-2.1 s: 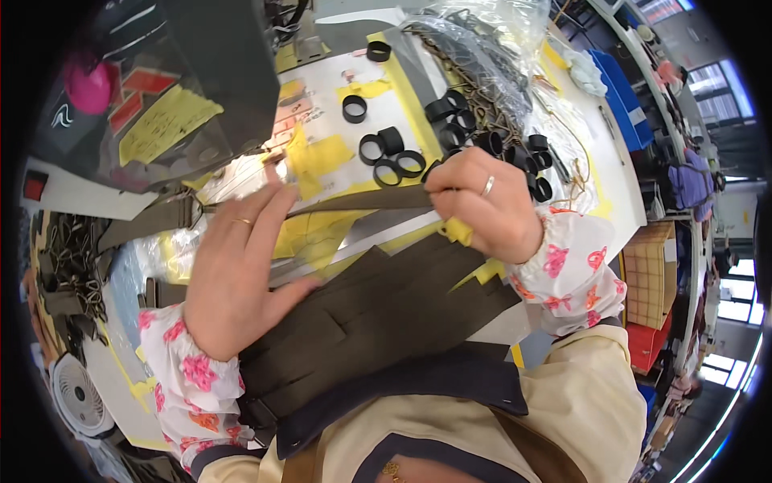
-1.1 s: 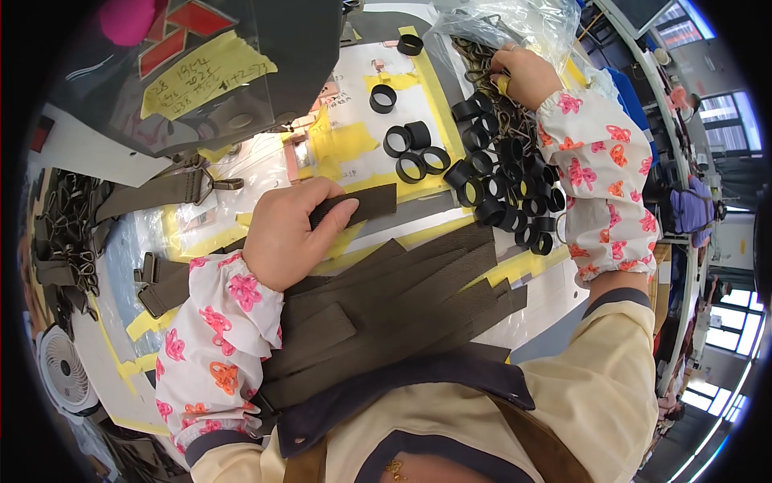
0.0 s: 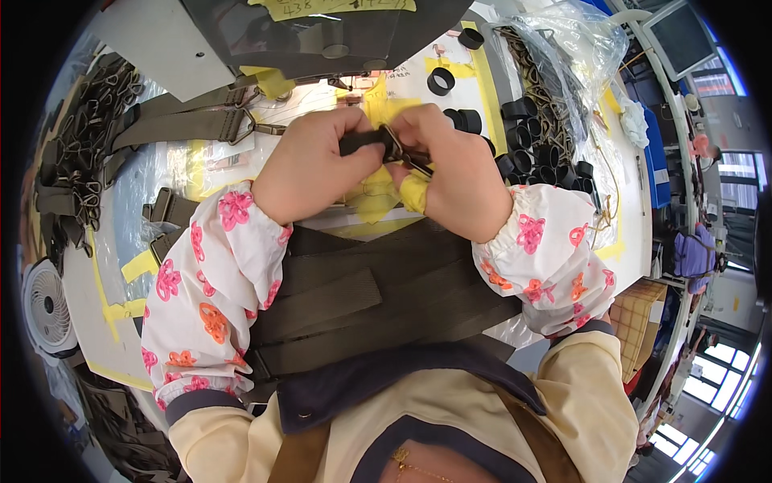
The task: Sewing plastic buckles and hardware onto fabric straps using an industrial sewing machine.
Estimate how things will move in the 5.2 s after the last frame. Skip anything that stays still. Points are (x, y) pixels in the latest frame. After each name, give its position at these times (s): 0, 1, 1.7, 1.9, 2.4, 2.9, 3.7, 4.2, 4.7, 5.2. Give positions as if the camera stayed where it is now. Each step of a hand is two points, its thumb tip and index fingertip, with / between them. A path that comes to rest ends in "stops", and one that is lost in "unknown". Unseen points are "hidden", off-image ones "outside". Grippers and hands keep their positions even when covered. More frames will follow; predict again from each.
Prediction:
olive webbing strap: (350, 144) (265, 111) (282, 96) (278, 105) (282, 106) (279, 98) (246, 121) (234, 128) (239, 125) (239, 117)
metal snap hook: (404, 152) (371, 100) (380, 91) (378, 102) (394, 96) (399, 107) hidden hidden hidden hidden
left hand: (380, 152)/(372, 149) (347, 115)/(358, 134) (349, 124)/(357, 99) (334, 134)/(351, 111) (332, 145)/(359, 114) (337, 139)/(355, 111) (323, 159)/(339, 132) (320, 141)/(342, 122) (319, 138)/(340, 118) (313, 130)/(336, 113)
right hand: (396, 163)/(402, 136) (373, 105)/(385, 84) (370, 104)/(382, 79) (368, 106)/(377, 77) (381, 98)/(388, 71) (383, 119)/(385, 78) (380, 137)/(363, 116) (384, 143)/(368, 117) (388, 135)/(371, 119) (395, 137)/(370, 114)

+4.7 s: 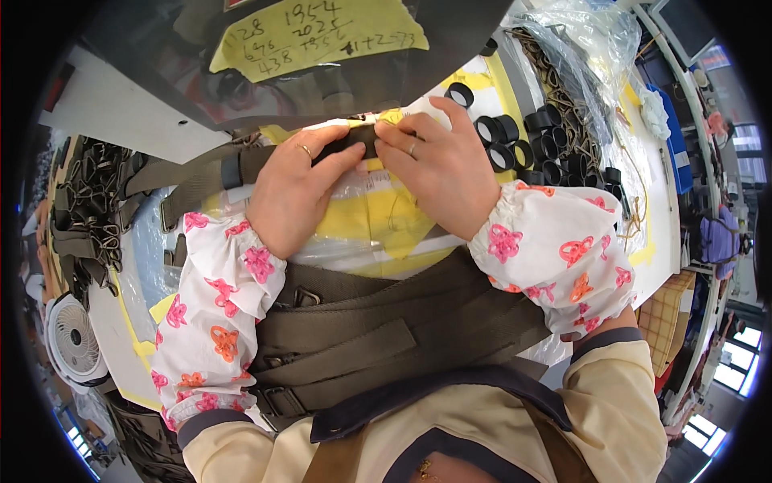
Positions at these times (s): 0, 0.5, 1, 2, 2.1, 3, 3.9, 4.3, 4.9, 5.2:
olive webbing strap: (251, 164) (250, 156) (226, 145) (238, 165) (239, 164) (211, 148) (184, 156) stops
metal snap hook: hidden hidden hidden hidden hidden hidden (275, 130) (287, 154) stops
olive webbing strap: hidden hidden (329, 274) (329, 274) (329, 274) (329, 274) (329, 274) (329, 274) (362, 288) (357, 296)
black loop ring: (458, 95) (458, 95) (458, 95) (458, 95) (458, 95) (458, 95) (458, 95) (458, 95) (472, 131) (455, 107)
left hand: (336, 171)/(355, 148) (328, 163)/(351, 143) (317, 142)/(339, 125) (334, 171)/(341, 163) (333, 168)/(342, 160) (325, 137)/(349, 120) (110, 179)/(120, 151) (173, 200)/(177, 164) (356, 296)/(368, 283) (361, 292)/(363, 282)
right hand: (408, 162)/(389, 146) (415, 161)/(387, 140) (414, 140)/(393, 122) (420, 172)/(383, 144) (420, 168)/(384, 142) (417, 144)/(384, 122) (312, 177)/(298, 169) (329, 214)/(318, 201) (447, 136)/(460, 126) (452, 118)/(463, 107)

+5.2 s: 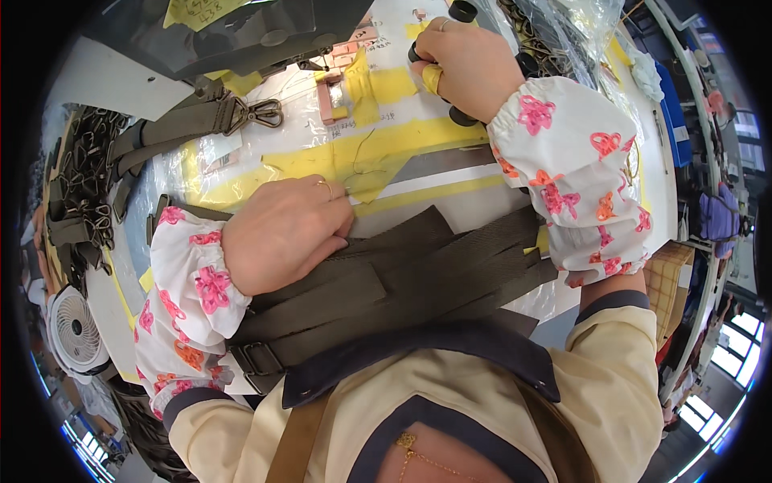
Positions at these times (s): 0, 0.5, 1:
olive webbing strap: (332, 248) (326, 228) (267, 155)
black loop ring: (417, 52) (384, 203) (392, 119)
left hand: (331, 241)/(332, 229) (330, 219)/(322, 207) (363, 146)/(351, 130)
right hand: (422, 67)/(433, 56) (397, 214)/(369, 176) (415, 121)/(394, 101)

